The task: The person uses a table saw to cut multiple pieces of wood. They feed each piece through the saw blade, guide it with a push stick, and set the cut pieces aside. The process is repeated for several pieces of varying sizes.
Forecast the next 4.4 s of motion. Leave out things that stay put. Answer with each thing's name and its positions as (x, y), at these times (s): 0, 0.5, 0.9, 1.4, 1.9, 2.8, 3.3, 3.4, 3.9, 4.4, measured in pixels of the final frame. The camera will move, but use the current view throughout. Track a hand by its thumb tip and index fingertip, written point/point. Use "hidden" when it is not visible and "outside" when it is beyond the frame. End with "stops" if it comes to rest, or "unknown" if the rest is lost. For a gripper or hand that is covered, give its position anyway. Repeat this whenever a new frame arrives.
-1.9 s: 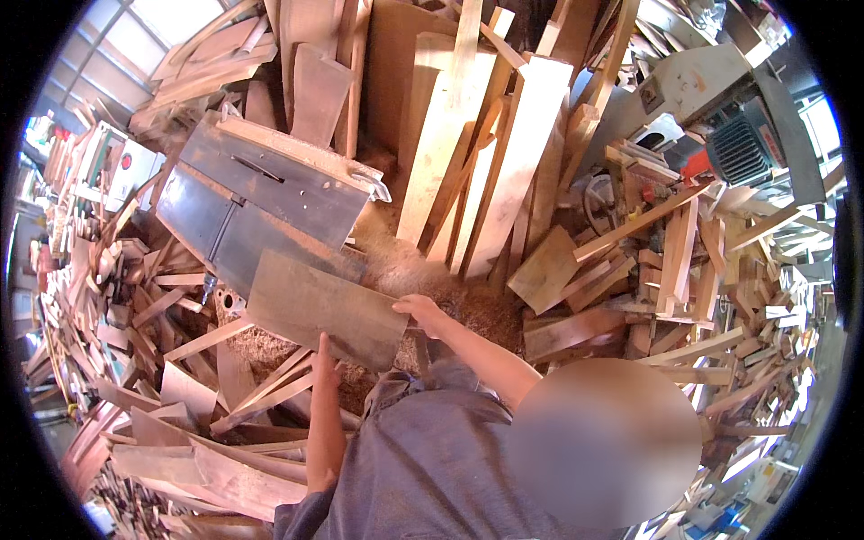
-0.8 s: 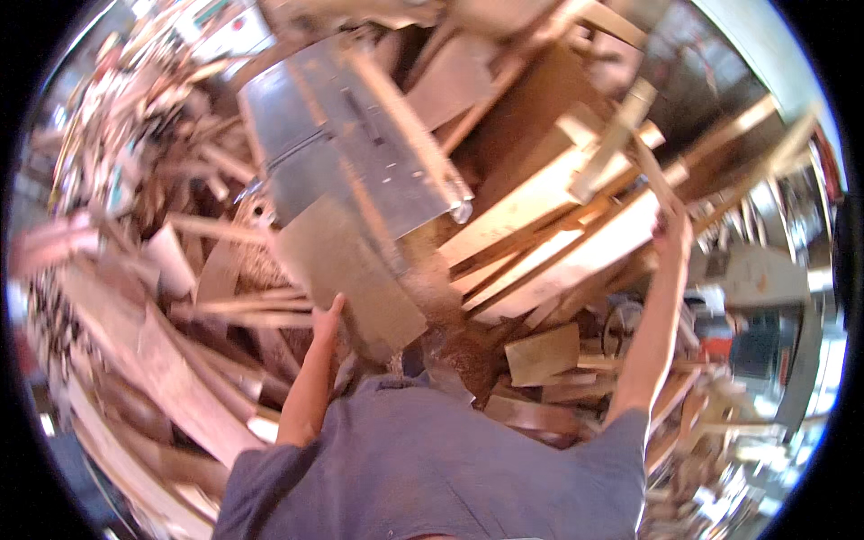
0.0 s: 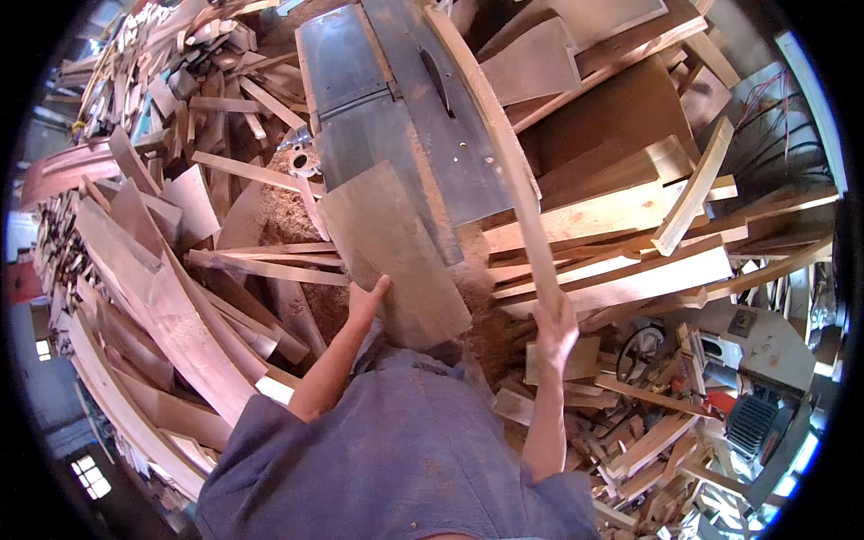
wide wooden board: (394, 256) (394, 258) (391, 260) (392, 258) (392, 258) (457, 229) (460, 206) (461, 206) (455, 199) (453, 188)
pale wooden spacer strip: (529, 229) (493, 159) (489, 155) (488, 146) stops
left hand: (387, 278)/(372, 271) (386, 281)/(374, 276) (381, 283)/(374, 283) (384, 280)/(375, 277) (380, 279)/(369, 273) (429, 245)/(405, 233) (444, 203)/(420, 192) (446, 202)/(421, 190) (437, 194)/(407, 180) (431, 179)/(400, 167)
right hand: (539, 309)/(556, 290) (508, 223)/(535, 219) (501, 215)/(529, 225) (503, 244)/(525, 247) (447, 328)/(445, 318) (511, 295)/(503, 286) (520, 273)/(511, 264) (521, 274)/(511, 266) (504, 279)/(495, 299) (500, 265)/(491, 284)

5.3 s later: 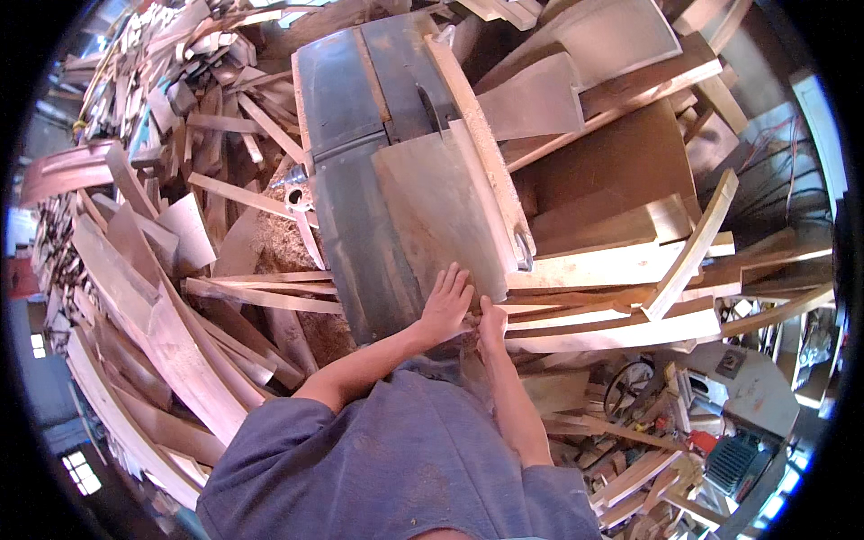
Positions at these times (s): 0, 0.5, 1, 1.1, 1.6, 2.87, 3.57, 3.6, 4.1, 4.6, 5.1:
wide wooden board: (437, 220) (436, 207) (436, 198) (437, 197) (425, 191) (427, 180) (434, 173) (431, 175) (424, 168) stops
left hand: (470, 322)/(469, 288) (459, 302)/(463, 269) (455, 292)/(456, 258) (455, 290)/(457, 256) (453, 283)/(454, 249) (463, 254)/(461, 229) (459, 250)/(459, 223) (458, 251)/(459, 222) (453, 259)/(453, 222) (446, 254)/(448, 218) (449, 249)/(451, 216)
right hand: (485, 294)/(479, 311) (473, 286)/(468, 299) (463, 274)/(456, 289) (463, 272)/(456, 287) (465, 266)/(459, 282) (478, 244)/(469, 260) (476, 238)/(466, 251) (476, 237)/(466, 249) (466, 238)/(458, 254) (456, 236)/(452, 254) (672, 333)/(683, 334)

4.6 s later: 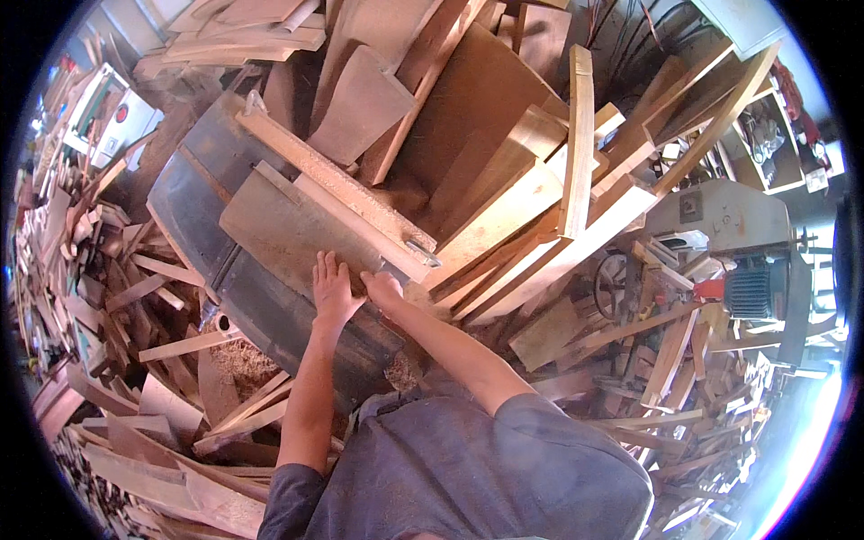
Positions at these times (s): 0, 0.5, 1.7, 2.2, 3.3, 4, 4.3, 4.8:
wide wooden board: (297, 236) (294, 237) (290, 237) (287, 235) (277, 227) (267, 220) (265, 216) (259, 211)
long wooden push stick: (579, 142) (579, 142) (445, 307) (448, 297) (425, 290) (413, 281) (408, 275) (394, 267)
left hand: (363, 295)/(343, 265) (361, 289)/(344, 262) (355, 284)/(336, 254) (352, 284)/(334, 253) (342, 274)/(324, 245) (332, 266)/(313, 235) (328, 261)/(309, 230) (321, 256)/(302, 223)
right hand: (362, 272)/(371, 288) (603, 232)/(616, 225) (528, 361)/(522, 329) (527, 352)/(523, 320) (504, 343)/(499, 313) (492, 331)/(485, 303) (488, 329)/(482, 301) (477, 320)/(472, 292)

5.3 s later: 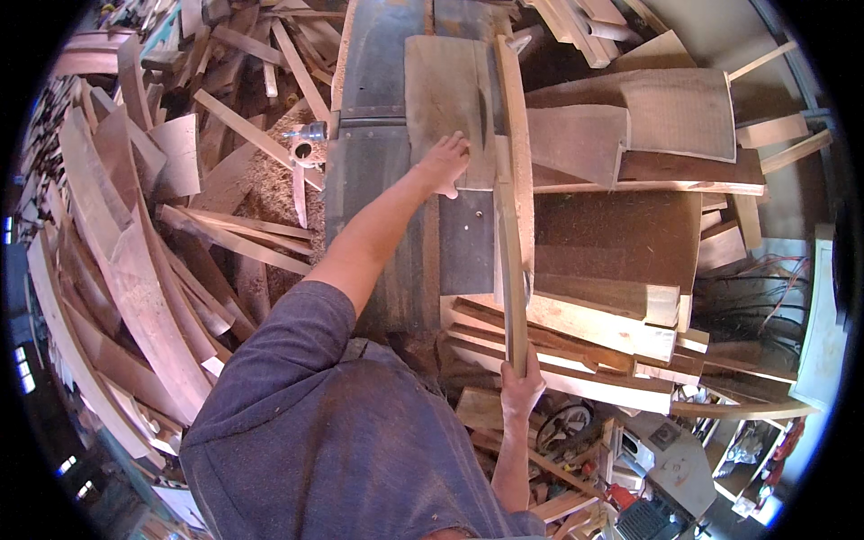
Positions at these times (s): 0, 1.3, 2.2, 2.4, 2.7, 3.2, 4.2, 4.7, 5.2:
wide wooden board: (447, 111) (446, 96) (438, 41) (436, 39) (436, 39) (436, 39) (436, 39) (436, 39) (368, 62)
long wooden push stick: (512, 274) (509, 257) (529, 150) (541, 154) (434, 138) (352, 266) (387, 266) (378, 272) (378, 272)
narrow wooden offcut strip: hidden hidden (480, 31) (480, 31) (480, 31) (480, 31) (492, 8) (424, 17) (348, 4)
left hand: (450, 193)/(463, 158) (459, 174)/(463, 136) (417, 50)/(417, 33) (379, 32)/(378, 24) (369, 113)/(381, 104) (350, 231)/(351, 235) (369, 235)/(362, 253) (326, 223)/(322, 241) (343, 49)/(332, 66)
right hand: (510, 365)/(528, 342) (514, 343)/(531, 320) (536, 209)/(553, 187) (543, 216)/(561, 191) (450, 217)/(469, 175) (510, 47)/(517, 45) (513, 20)/(536, 27) (464, 53)/(489, 55) (395, 48)/(418, 52)

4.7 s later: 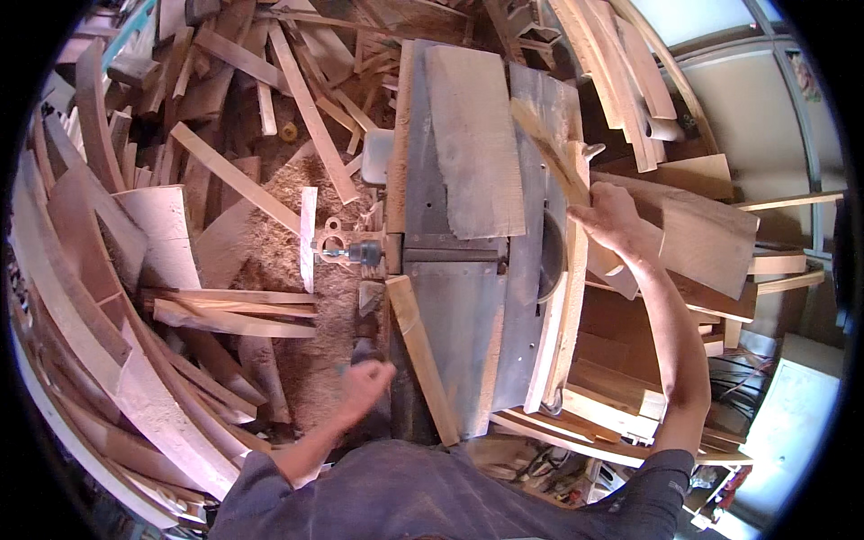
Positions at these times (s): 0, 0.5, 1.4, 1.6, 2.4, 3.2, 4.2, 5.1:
wide wooden board: (475, 140) (421, 142) (371, 321) (426, 383) (497, 429) (514, 464) (489, 427) (500, 395)
narrow wooden offcut strip: (560, 175) (512, 184) (455, 394) (467, 435) (460, 431) stops
left hand: (390, 367)/(382, 378) (390, 118)/(365, 130) (253, 250)/(271, 208) (331, 323)/(352, 290) (436, 409)/(417, 393) (448, 388)/(415, 359) (466, 398)/(449, 375) (487, 372)/(471, 353)
right hand: (573, 209)/(592, 211) (521, 218)/(537, 216) (444, 426)/(460, 410) (454, 431)/(472, 419) (498, 464)/(496, 451) (490, 494)/(498, 480) (472, 462)/(471, 444) (499, 434)/(489, 423)

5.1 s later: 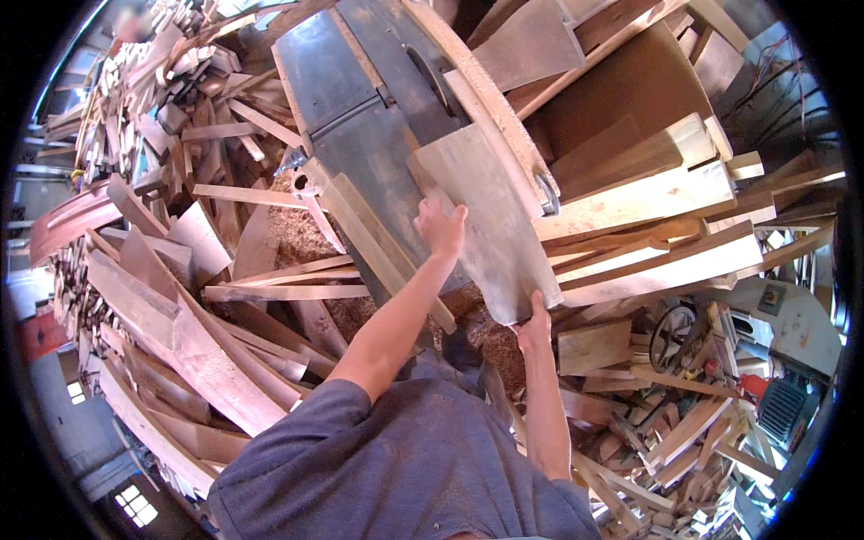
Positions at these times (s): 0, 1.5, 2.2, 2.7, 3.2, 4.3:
wide wooden board: (483, 223) (467, 185) (460, 173) (453, 168) (450, 161) (448, 149)
left hand: (462, 208)/(439, 199) (444, 168)/(423, 160) (495, 269)/(494, 241) (497, 244)/(498, 225) (489, 249)/(489, 219) (483, 235)/(476, 204)
right hand: (537, 290)/(530, 288) (520, 247)/(514, 251) (515, 237)/(498, 238) (509, 228)/(497, 232) (506, 221)/(492, 226) (424, 306)/(443, 287)

